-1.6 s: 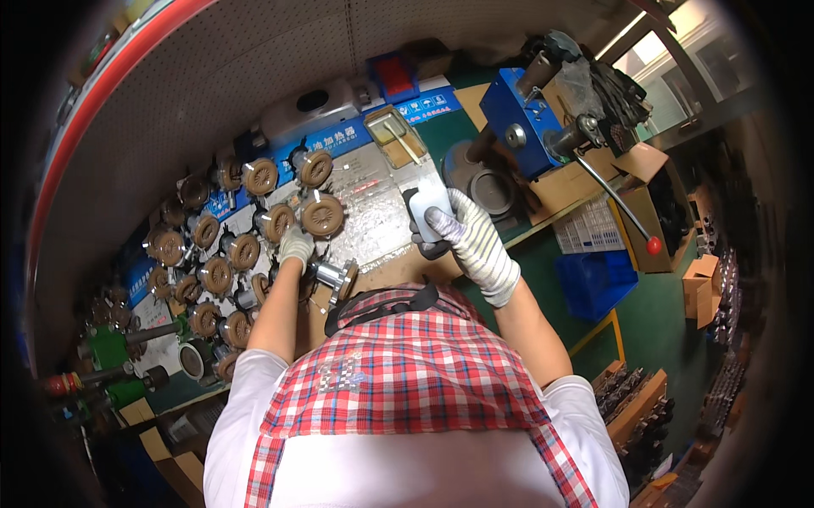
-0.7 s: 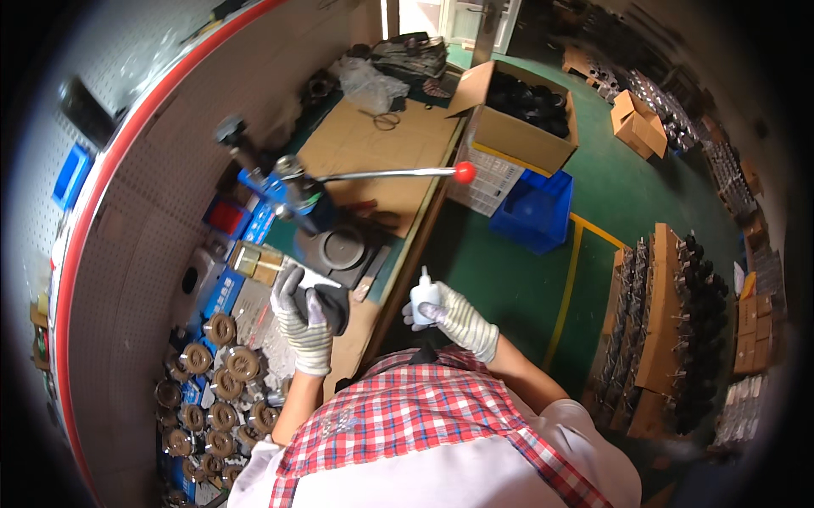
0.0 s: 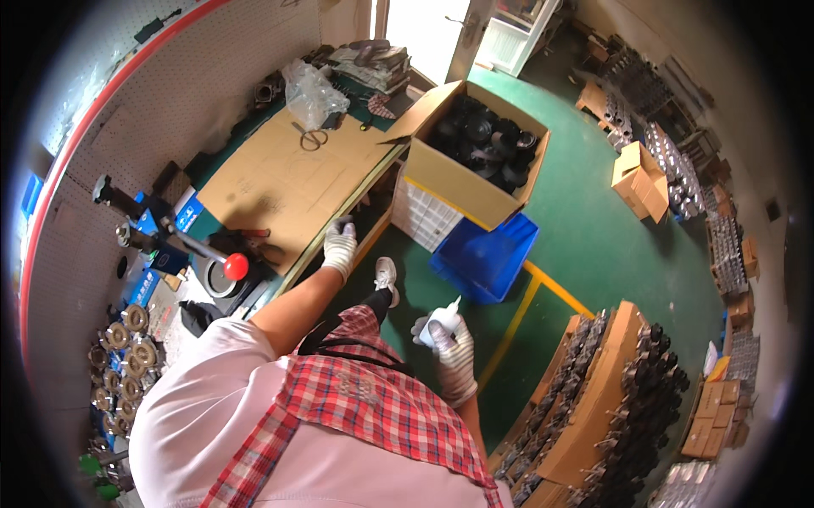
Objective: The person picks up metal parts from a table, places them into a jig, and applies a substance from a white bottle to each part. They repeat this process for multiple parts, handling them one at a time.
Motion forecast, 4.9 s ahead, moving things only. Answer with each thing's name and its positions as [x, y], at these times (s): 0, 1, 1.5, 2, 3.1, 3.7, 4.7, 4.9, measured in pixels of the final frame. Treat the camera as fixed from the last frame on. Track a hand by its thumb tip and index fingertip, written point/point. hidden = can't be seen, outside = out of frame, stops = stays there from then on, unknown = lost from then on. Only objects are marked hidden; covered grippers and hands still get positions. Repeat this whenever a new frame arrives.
white squeeze bottle: [440, 325] [438, 104] [340, 81] [339, 78] [370, 79] [374, 89] [363, 94] [362, 93]
clear bubble wrap: [312, 95] [314, 90] [322, 61] [325, 69] [331, 70] [355, 98] [344, 112] [344, 108]
white nozzle cap: [454, 306] [438, 94] hidden hidden hidden hidden hidden [347, 95]
left hand: [352, 225]/[352, 219] [308, 112]/[300, 117] [294, 72]/[308, 70] [319, 73]/[309, 70] [346, 67]/[336, 69] [345, 86]/[341, 87] [333, 111]/[330, 94] [331, 106]/[326, 92]
right hand: [436, 324]/[434, 318] [429, 106]/[429, 110] [334, 84]/[336, 84] [334, 81]/[332, 79] [363, 76]/[360, 81] [368, 91]/[368, 91] [358, 96]/[360, 94] [358, 93]/[359, 96]

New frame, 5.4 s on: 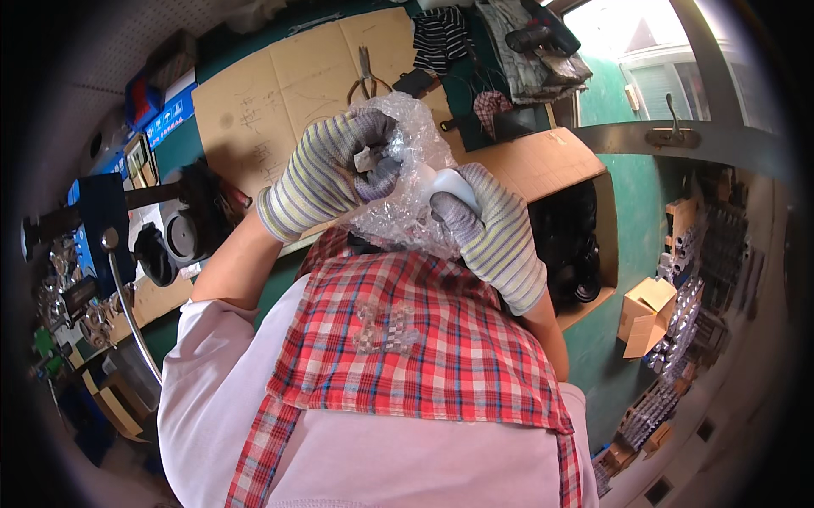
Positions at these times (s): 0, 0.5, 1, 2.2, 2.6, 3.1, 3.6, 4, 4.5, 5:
white squeeze bottle: [454, 194] [481, 167] [508, 142] [217, 416] [149, 423] [98, 362] [58, 322] [53, 318] [59, 302] [51, 307]
clear bubble wrap: [404, 171] [420, 91] [386, 47] stops
green-handled pliers: hidden hidden hidden hidden hidden [157, 336] [56, 328] [51, 325] [56, 315] [48, 319]
white nozzle cap: [454, 152] [493, 121] [542, 109] hidden hidden [92, 354] [51, 315] [46, 310] [52, 292] [43, 297]
left hand: [386, 174]/[390, 135] [403, 26]/[403, 7] [350, 64]/[326, 70] [223, 413]/[228, 405] [149, 416]/[147, 405] [96, 365]/[99, 349] [58, 326]/[55, 309] [53, 323]/[53, 307] [61, 309]/[62, 297] [55, 317]/[47, 293]
right hand: [433, 201]/[444, 178] [485, 170]/[466, 147] [500, 158]/[496, 123] [274, 322]/[278, 308] [254, 205]/[269, 196] [150, 348]/[161, 342] [73, 332]/[60, 315] [67, 330]/[56, 314] [69, 327]/[63, 316] [60, 327]/[52, 309]

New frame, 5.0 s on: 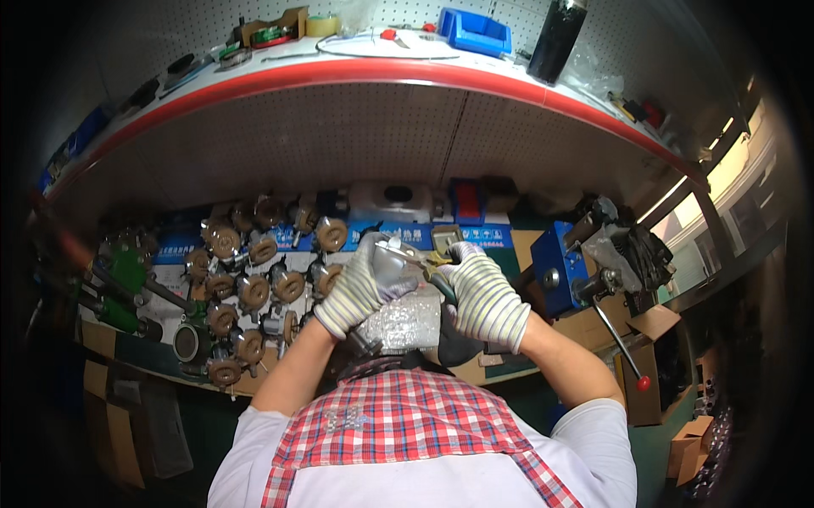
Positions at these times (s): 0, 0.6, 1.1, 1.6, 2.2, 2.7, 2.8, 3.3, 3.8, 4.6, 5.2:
white squeeze bottle: [392, 264] [381, 267] [390, 251] [395, 254] [403, 256] [401, 262] [403, 266] [386, 262] [311, 267] [284, 267] [318, 251]
green-handled pliers: [435, 267] [428, 260] [438, 256] [443, 254] [452, 256] [456, 257] [455, 256] [445, 274] [431, 323] stops
white squeeze bottle: hidden hidden hidden hidden hidden hidden hidden hidden hidden [420, 8] [379, 221]
white nozzle cap: [396, 239] [390, 229] [405, 224] [406, 224] [416, 225] [417, 233] [417, 233] [431, 252] hidden hidden [397, 315]
left hand: [410, 280]/[394, 243] [356, 251]/[407, 258] [405, 261]/[392, 230] [412, 254]/[394, 229] [419, 265]/[404, 239] [405, 259]/[417, 251] [399, 258]/[418, 257] [385, 262]/[401, 252] [318, 270]/[320, 257] [290, 272]/[289, 252] [330, 263]/[314, 243]
right hand: [448, 297]/[441, 267] [448, 300]/[434, 267] [453, 298]/[446, 261] [461, 295]/[453, 259] [474, 289]/[459, 257] [470, 297]/[460, 257] [471, 296]/[459, 258] [450, 289]/[452, 279] [438, 168]/[437, 156] [406, 12]/[419, 20] [382, 236]/[383, 216]

